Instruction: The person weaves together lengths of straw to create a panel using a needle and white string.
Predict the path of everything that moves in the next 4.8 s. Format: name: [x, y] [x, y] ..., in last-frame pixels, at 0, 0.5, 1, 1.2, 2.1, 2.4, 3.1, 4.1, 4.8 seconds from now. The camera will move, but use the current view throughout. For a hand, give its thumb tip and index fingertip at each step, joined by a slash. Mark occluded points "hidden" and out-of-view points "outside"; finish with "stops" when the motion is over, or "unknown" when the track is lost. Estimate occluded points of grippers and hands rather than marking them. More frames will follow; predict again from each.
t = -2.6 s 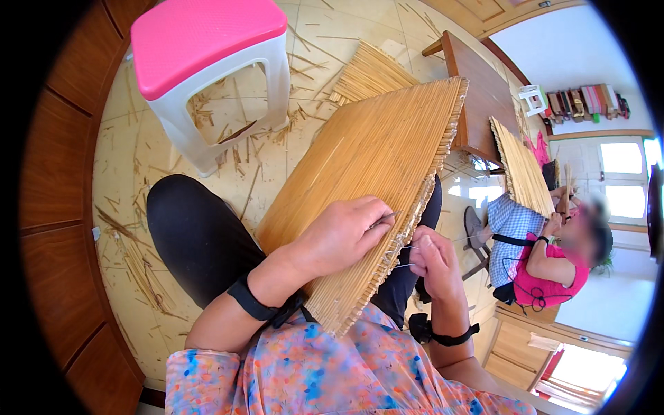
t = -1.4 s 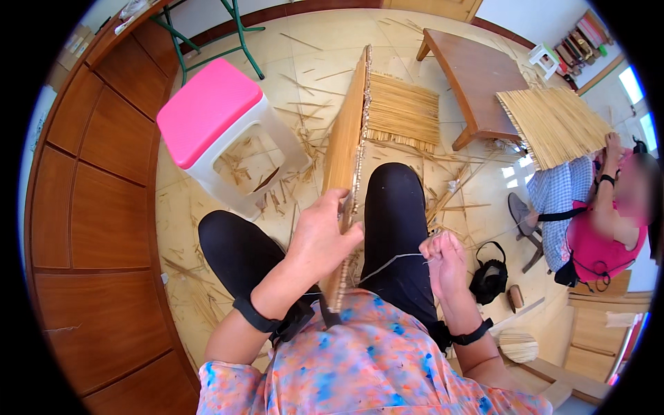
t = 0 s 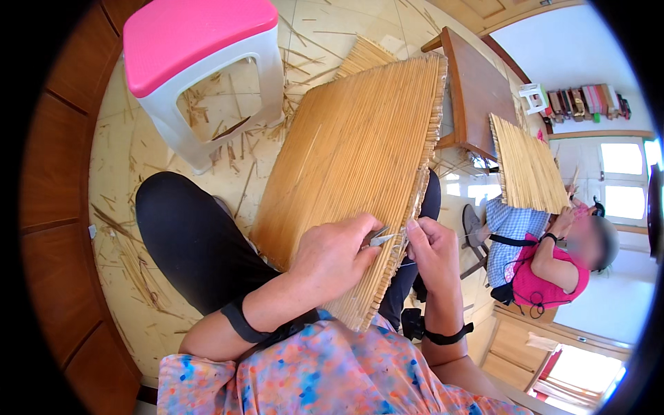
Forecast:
large woven straw panel: [348, 171] [353, 169] [359, 170] [359, 170] [359, 172] [359, 172] [361, 174] [452, 203] [342, 117]
small metal thread snips: [377, 239] [376, 235] [375, 232] [375, 236] [377, 233] [373, 236] [287, 221] hidden [98, 228]
curved needle with white string: [409, 261] [409, 263] [406, 262] [405, 261] [404, 262] [405, 263] hidden [383, 299] hidden
left hand: [374, 250]/[373, 229] [378, 253]/[372, 237] [375, 244]/[368, 228] [375, 246]/[369, 230] [383, 244]/[378, 225] [371, 248]/[369, 227] [296, 222]/[289, 221] [304, 210]/[299, 215] [127, 213]/[107, 204]
right hand: [406, 222]/[409, 243] [405, 226]/[409, 248] [404, 224]/[408, 246] [404, 224]/[407, 247] [403, 226]/[405, 249] [404, 227]/[406, 250] [403, 205]/[405, 224] [527, 248]/[513, 248] [457, 245]/[441, 237]

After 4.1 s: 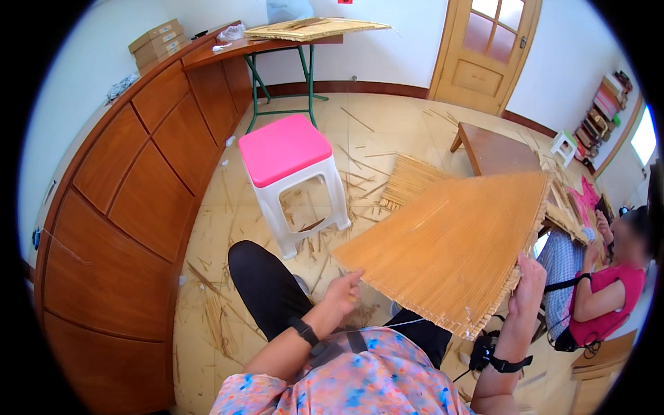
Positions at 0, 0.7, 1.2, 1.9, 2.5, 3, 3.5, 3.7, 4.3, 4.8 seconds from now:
large woven straw panel: [451, 241] [353, 188] [320, 206] [328, 209] [331, 213] [329, 214] [328, 216] [332, 214] stops
small metal thread snips: hidden [228, 236] [203, 220] [336, 281] [338, 283] [329, 283] [330, 290] [328, 285] stops
left hand: [357, 268]/[354, 273] [250, 232]/[237, 227] [215, 221]/[209, 216] [331, 291]/[331, 274] [333, 293]/[334, 278] [325, 292]/[324, 276] [328, 299]/[325, 284] [325, 295]/[323, 281] stops
right hand: [523, 253]/[513, 259] [448, 258]/[438, 257] [360, 265]/[373, 281] [357, 280]/[364, 296] [351, 283]/[359, 301] [346, 287]/[349, 300] [347, 290]/[339, 286] [348, 279]/[344, 283] [347, 280]/[345, 281] [347, 278]/[343, 278]

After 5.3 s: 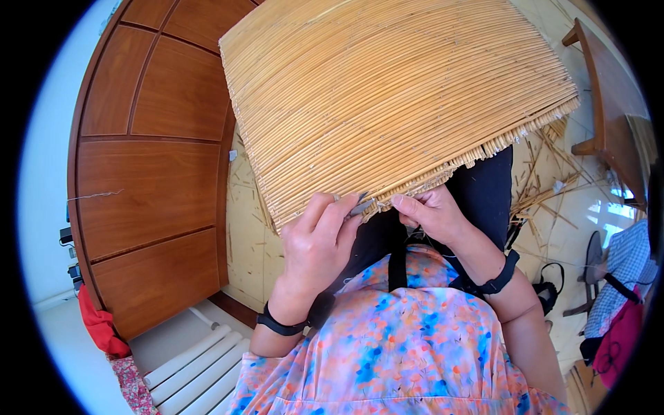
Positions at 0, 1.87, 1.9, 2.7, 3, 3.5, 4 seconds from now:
left hand: [355, 216]/[353, 199] [344, 221]/[343, 204] [344, 221]/[343, 204] [343, 223]/[344, 207] [341, 226]/[344, 211] [344, 218]/[347, 208] [343, 214]/[349, 207]

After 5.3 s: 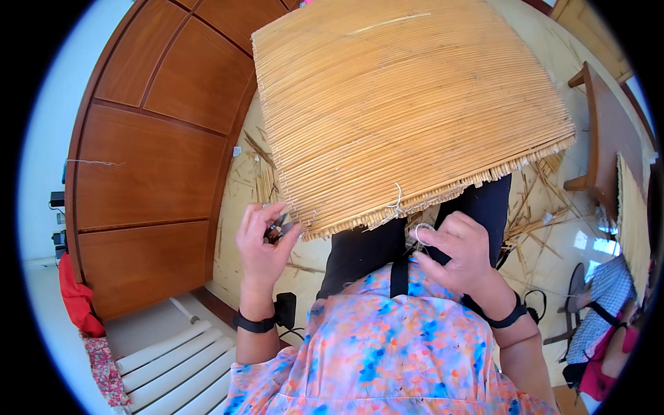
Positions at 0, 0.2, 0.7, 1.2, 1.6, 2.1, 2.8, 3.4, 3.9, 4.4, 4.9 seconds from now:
large woven straw panel: [399, 104] [398, 103] [388, 95] [391, 46] [462, 34] [493, 22] [389, 6] [391, 17] [391, 7] [384, 17] [356, 14]
small metal thread snips: [275, 228] [269, 221] [271, 218] [212, 209] [151, 225] [79, 228] hidden hidden hidden hidden hidden
curved needle with white string: [420, 230] [424, 201] [411, 192] [475, 124] hidden hidden [641, 190] [619, 246] [621, 176] [613, 231] [611, 301]
left hand: [294, 224]/[281, 206] [283, 217]/[278, 204] [278, 221]/[276, 204] [237, 219]/[193, 186] [176, 193]/[66, 146] unknown
right hand: [422, 247]/[413, 231] [424, 220]/[411, 201] [416, 202]/[396, 190] [467, 155]/[462, 144] unknown

